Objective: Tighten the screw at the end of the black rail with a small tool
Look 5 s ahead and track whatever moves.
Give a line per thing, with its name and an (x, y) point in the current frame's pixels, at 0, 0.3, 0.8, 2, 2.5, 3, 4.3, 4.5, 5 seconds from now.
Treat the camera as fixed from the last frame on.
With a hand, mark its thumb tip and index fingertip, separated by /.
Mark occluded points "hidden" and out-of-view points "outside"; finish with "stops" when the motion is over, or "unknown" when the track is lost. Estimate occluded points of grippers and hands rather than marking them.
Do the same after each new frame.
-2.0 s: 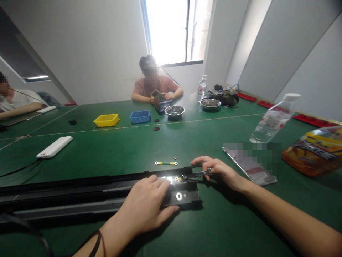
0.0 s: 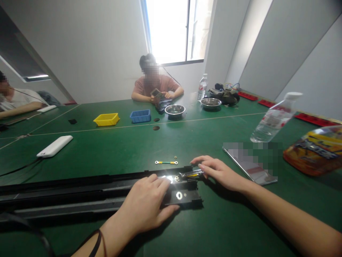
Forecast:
small metal wrench: (193, 172) (193, 172) (193, 172) hidden (194, 172) (195, 180) (193, 171) (192, 171) (195, 179)

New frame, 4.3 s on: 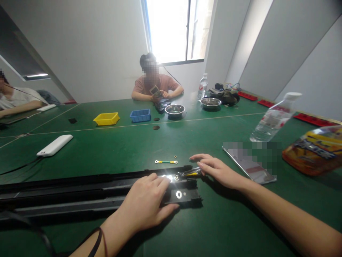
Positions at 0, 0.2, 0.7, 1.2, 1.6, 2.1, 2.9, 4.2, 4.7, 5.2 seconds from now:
small metal wrench: (192, 171) (192, 171) (195, 178) (197, 178) (198, 175) (192, 170) (193, 173) (195, 176) (197, 179) (195, 167)
right hand: (198, 163)/(205, 177) (198, 163)/(203, 177) (197, 178)/(207, 189) (199, 178)/(211, 192) (200, 172)/(212, 186) (198, 163)/(206, 177) (198, 165)/(205, 180) (197, 173)/(207, 187) (198, 178)/(211, 192) (201, 159)/(199, 170)

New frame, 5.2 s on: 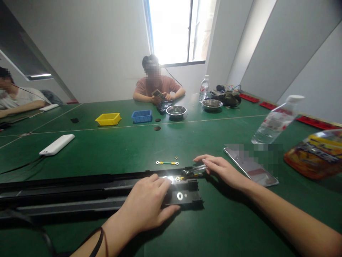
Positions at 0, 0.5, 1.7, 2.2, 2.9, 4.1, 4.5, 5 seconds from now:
small metal wrench: (196, 168) (194, 171) (198, 180) (199, 179) (195, 172) (198, 181) (196, 171) (195, 173)
right hand: (203, 160)/(200, 172) (199, 164)/(206, 178) (200, 181)/(212, 195) (202, 176)/(214, 190) (201, 165)/(207, 180) (200, 179)/(214, 193) (204, 162)/(210, 178) (200, 168)/(206, 183)

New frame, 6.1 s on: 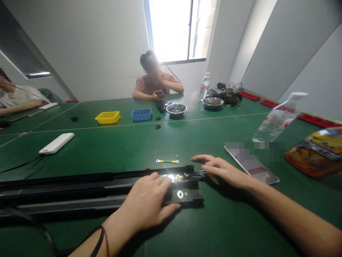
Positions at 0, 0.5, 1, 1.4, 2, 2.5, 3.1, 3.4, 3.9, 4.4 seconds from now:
right hand: (203, 167)/(213, 183) (203, 163)/(207, 178) (200, 168)/(208, 184) (201, 178)/(211, 193) (201, 178)/(214, 193) (204, 164)/(210, 180) (201, 165)/(207, 181) (200, 172)/(209, 187) (202, 179)/(213, 194) (205, 164)/(212, 180)

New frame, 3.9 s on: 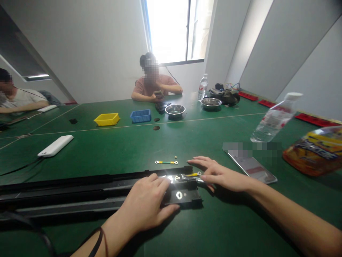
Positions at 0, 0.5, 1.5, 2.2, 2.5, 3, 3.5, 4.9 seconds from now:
small metal wrench: (198, 179) (198, 171) (193, 171) (196, 179) (197, 179) (197, 178) (194, 167) (194, 179)
right hand: (200, 180)/(211, 194) (203, 164)/(210, 180) (199, 166)/(204, 180) (197, 179)/(210, 193) (199, 179)/(212, 194) (199, 176)/(212, 191) (201, 157)/(202, 169) (197, 177)/(203, 190)

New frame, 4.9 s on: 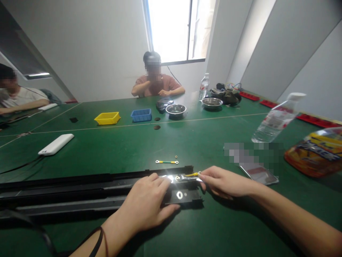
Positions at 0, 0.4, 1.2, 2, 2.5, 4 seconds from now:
small metal wrench: (195, 179) (196, 179) (195, 178) (193, 172) (193, 178) (193, 170)
right hand: (197, 177)/(204, 190) (198, 177)/(205, 190) (197, 175)/(203, 186) (196, 167)/(202, 178) (195, 178)/(203, 189) (194, 165)/(202, 176)

